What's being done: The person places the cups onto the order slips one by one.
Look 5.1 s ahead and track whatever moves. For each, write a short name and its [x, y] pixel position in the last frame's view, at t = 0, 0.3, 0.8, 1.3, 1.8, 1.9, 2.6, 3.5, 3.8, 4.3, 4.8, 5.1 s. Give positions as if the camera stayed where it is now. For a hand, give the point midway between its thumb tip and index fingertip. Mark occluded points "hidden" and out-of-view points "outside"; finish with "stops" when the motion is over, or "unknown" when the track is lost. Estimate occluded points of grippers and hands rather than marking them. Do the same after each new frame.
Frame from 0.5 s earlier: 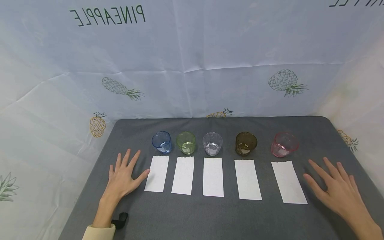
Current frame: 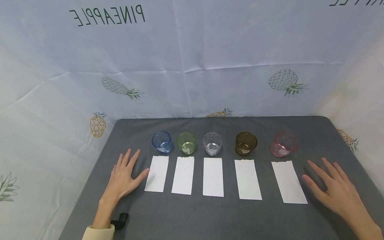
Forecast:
left hand: [142, 161] [143, 159] [164, 160] [208, 169] [248, 173] [257, 174] [282, 179] [284, 182] stops
right hand: [310, 171] [309, 172] [310, 171] [314, 165] [309, 158] [309, 156] [303, 148] [297, 144] [295, 144] [291, 144] [293, 144] [296, 145]

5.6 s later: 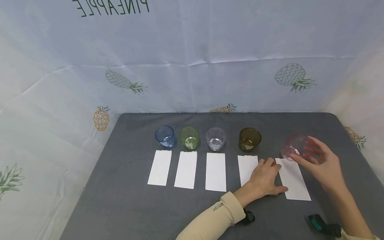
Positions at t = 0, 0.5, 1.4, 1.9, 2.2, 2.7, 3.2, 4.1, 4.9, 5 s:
pink glass cup: [298, 147] [302, 160] [302, 170] stops
left hand: [287, 180] [286, 180] [286, 180] [286, 180] [287, 180] [286, 180] [287, 178] [281, 175] [253, 170] [251, 170]
right hand: [305, 148] [310, 160] [308, 172] [307, 173] [307, 172] [308, 174] [313, 171] [312, 157] [286, 143] [283, 142]

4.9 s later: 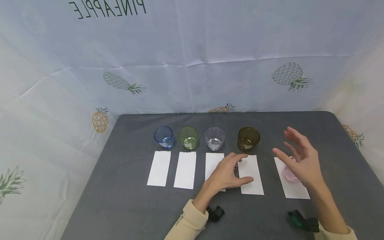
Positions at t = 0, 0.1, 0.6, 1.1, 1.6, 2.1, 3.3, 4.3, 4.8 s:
amber glass cup: [248, 139] [248, 139] [248, 139] [248, 139] [248, 139] [249, 138] [250, 140] [254, 149] [256, 155]
left hand: [252, 169] [250, 170] [246, 172] [244, 173] stops
right hand: [285, 143] [281, 141] [264, 138] [254, 138] [251, 137] [250, 136] [251, 137] [254, 147] [256, 153]

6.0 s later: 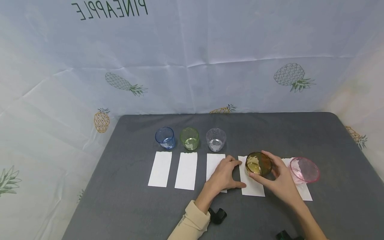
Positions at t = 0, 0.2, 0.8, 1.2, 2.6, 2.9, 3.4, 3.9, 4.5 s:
left hand: [245, 176] [245, 176] [245, 176] [245, 176] [242, 174] [232, 173] [216, 171] [214, 172] [213, 173]
right hand: [258, 165] [257, 166] [255, 167] [255, 168] [255, 155] [248, 152] [239, 146] [227, 142] [214, 138]

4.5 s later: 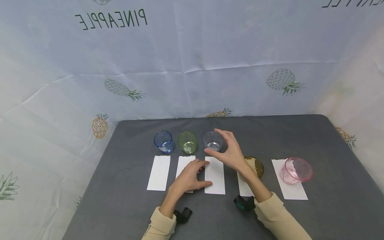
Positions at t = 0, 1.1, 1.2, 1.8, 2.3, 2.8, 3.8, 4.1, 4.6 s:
clear glass cup: [213, 142] [214, 142] [214, 142] [213, 141] [213, 143] [213, 149] [213, 163] stops
right hand: [211, 141] [213, 140] [213, 139] [212, 139] [212, 142] [212, 149] [212, 164] stops

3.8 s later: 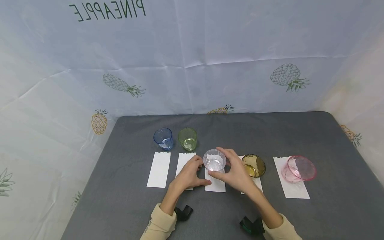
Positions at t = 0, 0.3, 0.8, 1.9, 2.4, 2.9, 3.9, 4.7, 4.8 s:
left hand: [210, 176] [210, 175] [210, 176] [210, 176] [209, 172] [196, 169] [182, 170] stops
right hand: [213, 161] [213, 163] [213, 164] [213, 162] [213, 156] [213, 153] [199, 141] [187, 135] [186, 135]

